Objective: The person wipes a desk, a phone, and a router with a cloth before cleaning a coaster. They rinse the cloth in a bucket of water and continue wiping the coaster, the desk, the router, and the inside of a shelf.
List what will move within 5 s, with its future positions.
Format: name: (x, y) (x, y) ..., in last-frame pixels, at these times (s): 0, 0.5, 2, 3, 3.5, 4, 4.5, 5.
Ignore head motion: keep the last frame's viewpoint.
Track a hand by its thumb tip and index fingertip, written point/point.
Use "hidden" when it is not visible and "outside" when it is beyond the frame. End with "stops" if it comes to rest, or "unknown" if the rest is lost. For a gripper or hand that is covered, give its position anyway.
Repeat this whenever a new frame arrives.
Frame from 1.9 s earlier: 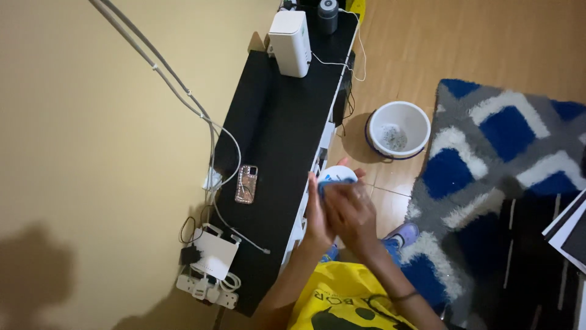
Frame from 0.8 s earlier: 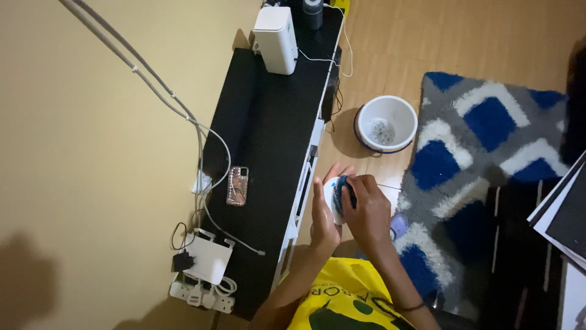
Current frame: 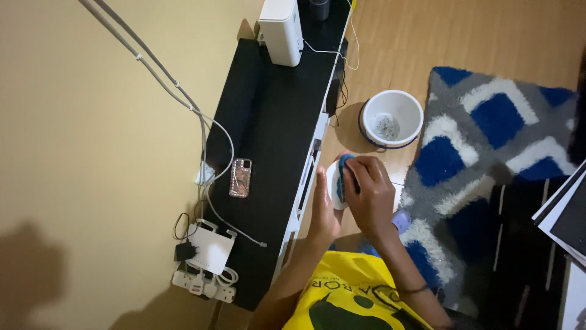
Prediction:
round white coaster: (340, 184) (337, 181) (339, 190) (329, 165) (333, 179) (342, 174) (358, 175) (341, 180)
blue cloth: (345, 176) (340, 174) (339, 215) (335, 192) (329, 209) (314, 194) (322, 180) (364, 211)
left hand: (315, 172)/(342, 157) (310, 167)/(349, 153) (321, 175)/(351, 166) (316, 181)/(338, 165) (306, 182)/(341, 164) (307, 190)/(327, 180) (302, 182)/(338, 174) (306, 179)/(341, 166)
right hand: (345, 173)/(349, 163) (337, 179)/(342, 171) (348, 197)/(349, 181) (333, 223)/(333, 195) (361, 226)/(356, 201) (316, 215)/(316, 189) (329, 197)/(328, 178) (334, 218)/(326, 199)

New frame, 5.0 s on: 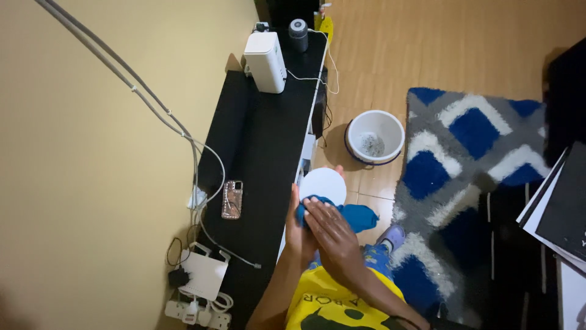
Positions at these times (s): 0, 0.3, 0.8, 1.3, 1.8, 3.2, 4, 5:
round white coaster: (323, 189) (330, 207) (313, 202) (308, 200) (333, 191) (315, 190) (322, 200) hidden
blue cloth: (346, 216) (333, 187) (368, 195) (392, 199) (339, 212) (334, 182) (351, 190) (336, 176)
left hand: (291, 189)/(323, 177) (303, 195)/(332, 183) (280, 192)/(316, 179) (277, 187)/(314, 175) (300, 191)/(338, 176) (288, 197)/(315, 170) (293, 192)/(320, 175) (297, 194)/(320, 189)
right hand: (319, 226)/(310, 207) (334, 196)/(331, 175) (383, 193)/(382, 186) (421, 189)/(414, 193) (335, 237)/(335, 227) (324, 219)/(326, 184) (356, 187)/(352, 175) (310, 217)/(309, 193)

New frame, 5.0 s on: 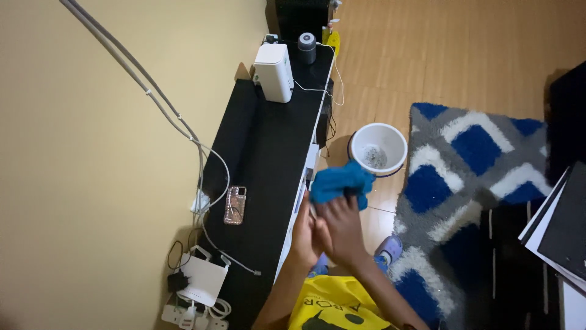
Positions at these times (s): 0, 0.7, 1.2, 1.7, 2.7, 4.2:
round white coaster: hidden (322, 221) (312, 205) (290, 235) (251, 213) (246, 240)
blue cloth: (342, 184) (345, 190) (348, 209) (306, 167) (286, 138) (272, 211)
phone in glittery pink case: (234, 204) (234, 204) (234, 204) (234, 204) (231, 202) (232, 222)
left hand: (302, 201)/(324, 197) (308, 200)/(325, 193) (284, 188)/(323, 177) (278, 229)/(291, 222) (237, 215)/(250, 206) (230, 245)/(239, 229)
right hand: (314, 224)/(313, 200) (330, 214)/(330, 201) (345, 233)/(348, 220) (298, 196)/(299, 182) (269, 148)/(269, 142) (271, 231)/(259, 223)

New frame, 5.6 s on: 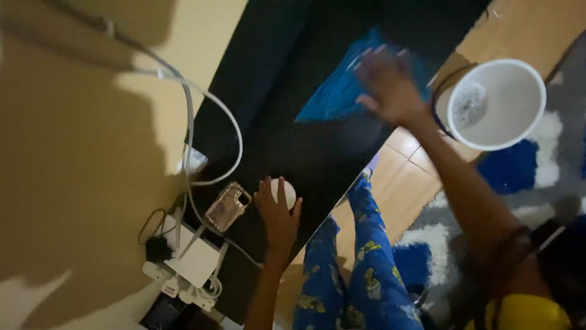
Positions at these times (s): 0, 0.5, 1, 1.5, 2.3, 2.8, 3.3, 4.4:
blue cloth: (357, 84) (336, 23) (338, 22) (390, 46) (376, 17) (405, 4) (372, 88) (374, 97)
left hand: (300, 196)/(281, 176) (350, 150)/(305, 123) (355, 148)/(306, 118) (384, 55)/(317, 3) outside outside outside (352, 146)/(352, 120)
right hand: (356, 104)/(351, 73) (324, 44)/(326, 6) (321, 33)/outside (380, 79)/(376, 49) (333, 21)/outside (385, 14)/outside (364, 105)/(369, 78) (368, 109)/(389, 101)

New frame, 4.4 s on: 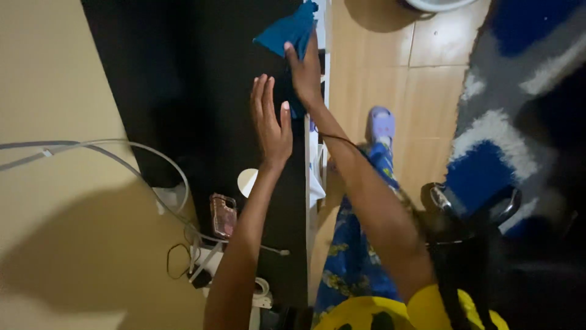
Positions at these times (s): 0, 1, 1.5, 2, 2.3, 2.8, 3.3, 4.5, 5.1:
blue cloth: (288, 39) (305, 172) (318, 291) (330, 296) (345, 294) (309, 235) (308, 208) (308, 229) (307, 223)
left hand: (287, 102)/(270, 77) (310, 101)/(317, 88) (361, 266)/(361, 251) (343, 322)/(343, 310) (351, 315)/(359, 305) (319, 276)/(317, 267) (340, 273)/(331, 262) (333, 284)/(330, 264) (328, 268)/(334, 263)
right hand: (287, 55)/(311, 30) (296, 186)/(313, 170) (313, 296)/(325, 281) (331, 301)/(334, 290) (346, 302)/(342, 298) (311, 244)/(306, 239) (312, 217)/(308, 209) (310, 239)/(309, 235) (310, 228)/(307, 224)

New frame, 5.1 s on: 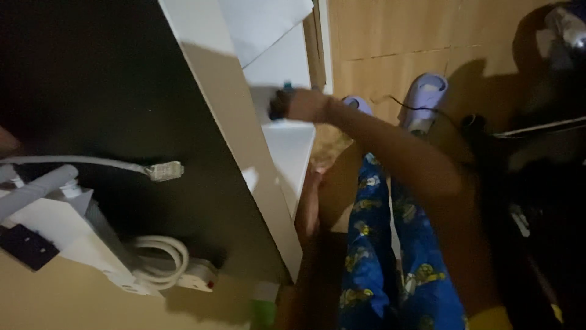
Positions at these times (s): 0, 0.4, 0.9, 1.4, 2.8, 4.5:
blue cloth: (280, 103) (348, 71) (430, 86) (402, 68) outside hidden
white paper packet with blue print: (264, 26) (264, 26) outside outside (439, 42) (449, 55)
left hand: (315, 172)/(331, 166) (301, 110)/(300, 99) outside (258, 26)/(245, 41) (414, 104)/(413, 111) (423, 104)/(431, 103)
right hand: (285, 111)/(282, 105) (353, 80)/(353, 71) (436, 82)/(436, 78) (407, 58)/(403, 64) outside outside

